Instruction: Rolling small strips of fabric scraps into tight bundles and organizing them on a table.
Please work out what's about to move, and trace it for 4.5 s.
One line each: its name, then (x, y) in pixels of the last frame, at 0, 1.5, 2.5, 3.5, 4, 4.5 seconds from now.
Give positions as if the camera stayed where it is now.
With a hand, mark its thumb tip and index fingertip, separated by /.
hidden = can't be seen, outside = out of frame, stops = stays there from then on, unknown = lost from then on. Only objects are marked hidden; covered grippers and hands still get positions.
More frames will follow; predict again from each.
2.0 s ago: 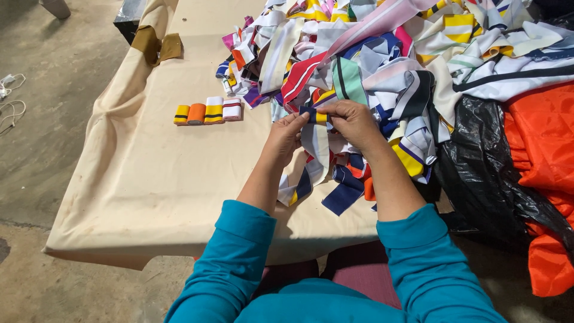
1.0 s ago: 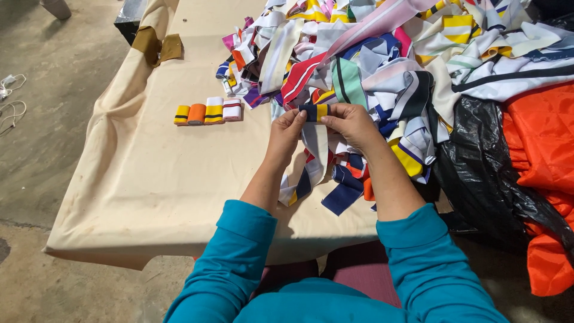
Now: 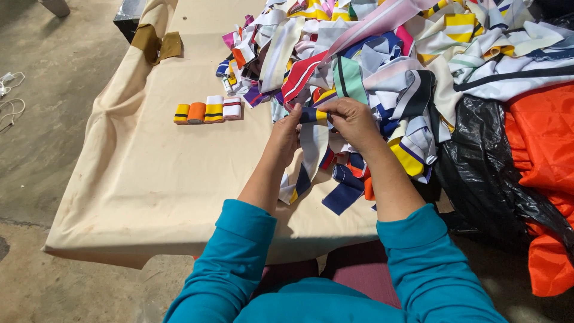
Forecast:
left hand: (299, 105)/(311, 117) (309, 116)/(312, 120) (308, 112)/(311, 108) (312, 112)/(317, 113) (311, 119)/(314, 125) (294, 103)/(315, 113)

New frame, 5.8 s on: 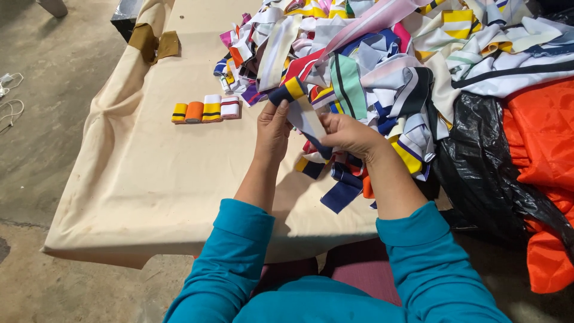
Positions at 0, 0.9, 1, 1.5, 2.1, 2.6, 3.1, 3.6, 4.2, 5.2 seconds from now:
navy and yellow fabric strip: (288, 92) (314, 116) (316, 114) (315, 111) (309, 116) (306, 114) (311, 109) stops
left hand: (286, 103)/(289, 95) (315, 123)/(317, 119) (316, 121)/(319, 118) (313, 116)/(317, 120) (293, 108)/(311, 115) (303, 114)/(307, 115) (306, 116)/(310, 110) (307, 116)/(310, 105) (309, 118)/(312, 119) (311, 116)/(314, 111)
right hand: (311, 146)/(306, 133) (318, 122)/(317, 105) (317, 125)/(317, 110) (320, 117)/(319, 104) (322, 120)/(313, 113) (322, 120)/(309, 112) (316, 112)/(311, 101) (317, 115)/(318, 108) (324, 117)/(317, 102) (328, 112)/(324, 97)

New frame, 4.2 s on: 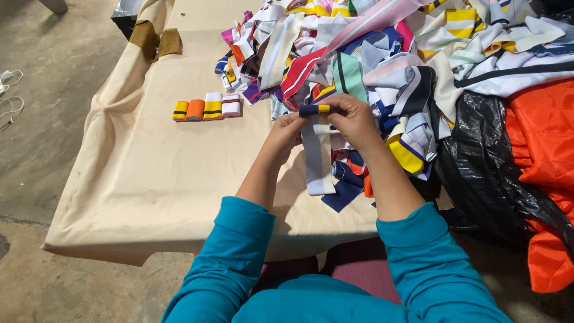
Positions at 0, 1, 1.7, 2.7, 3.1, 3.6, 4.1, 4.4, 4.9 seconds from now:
left hand: (310, 117)/(313, 118) (312, 116)/(315, 110) (312, 121)/(315, 114) (299, 104)/(309, 116) (312, 115)/(316, 115) (314, 117)/(313, 109) (312, 117)/(314, 121) (307, 113)/(310, 118) (299, 105)/(306, 115)
right hand: (325, 116)/(318, 102) (329, 111)/(325, 97) (321, 112)/(320, 106) (323, 115)/(316, 103) (334, 106)/(327, 88) (321, 120)/(317, 111) (327, 111)/(326, 100) (327, 115)/(322, 101) (325, 113)/(319, 101)

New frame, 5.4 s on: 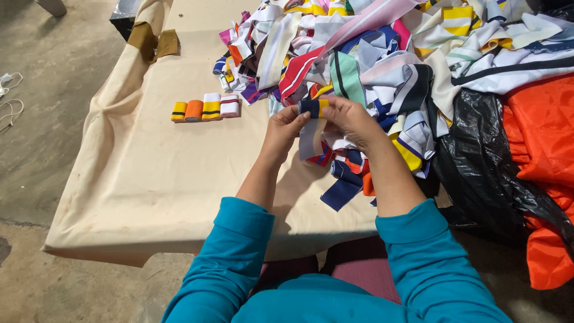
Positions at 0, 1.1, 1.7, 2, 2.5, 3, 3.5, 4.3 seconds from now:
left hand: (310, 113)/(311, 110) (307, 115)/(310, 117) (307, 113)/(310, 116) (311, 114)/(313, 112) (313, 118)/(313, 117) (309, 112)/(309, 122) (300, 107)/(308, 118) (313, 119)/(314, 117)
right hand: (319, 112)/(317, 99) (323, 117)/(319, 102) (332, 112)/(319, 98) (316, 117)/(317, 100) (321, 112)/(322, 103) (323, 116)/(319, 101) (327, 120)/(315, 105) (318, 125)/(316, 106)

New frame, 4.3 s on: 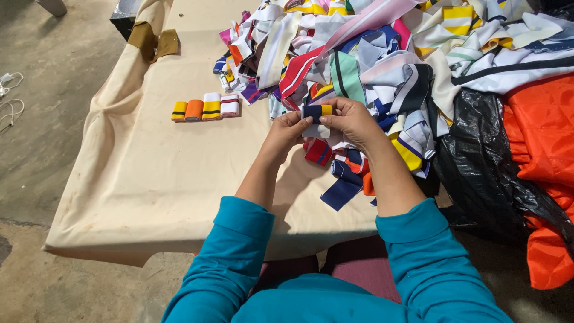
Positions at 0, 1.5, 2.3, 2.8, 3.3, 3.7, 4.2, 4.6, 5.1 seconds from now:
navy and yellow fabric strip: (317, 113) (311, 111) (300, 115) (166, 117) (168, 122) (156, 112) (166, 106) stops
left hand: (313, 118)/(314, 116) (308, 118)/(308, 104) (296, 117)/(296, 112) (165, 119)/(161, 115) (167, 124)/(161, 118) (155, 113)/(148, 108) (164, 109)/(159, 105) (164, 107)/(161, 105) (169, 110)/(160, 109)
right hand: (318, 124)/(317, 105) (320, 114)/(320, 110) (316, 121)/(314, 108) (315, 116)/(312, 107) (316, 114)/(313, 106) (320, 114)/(316, 107) stops

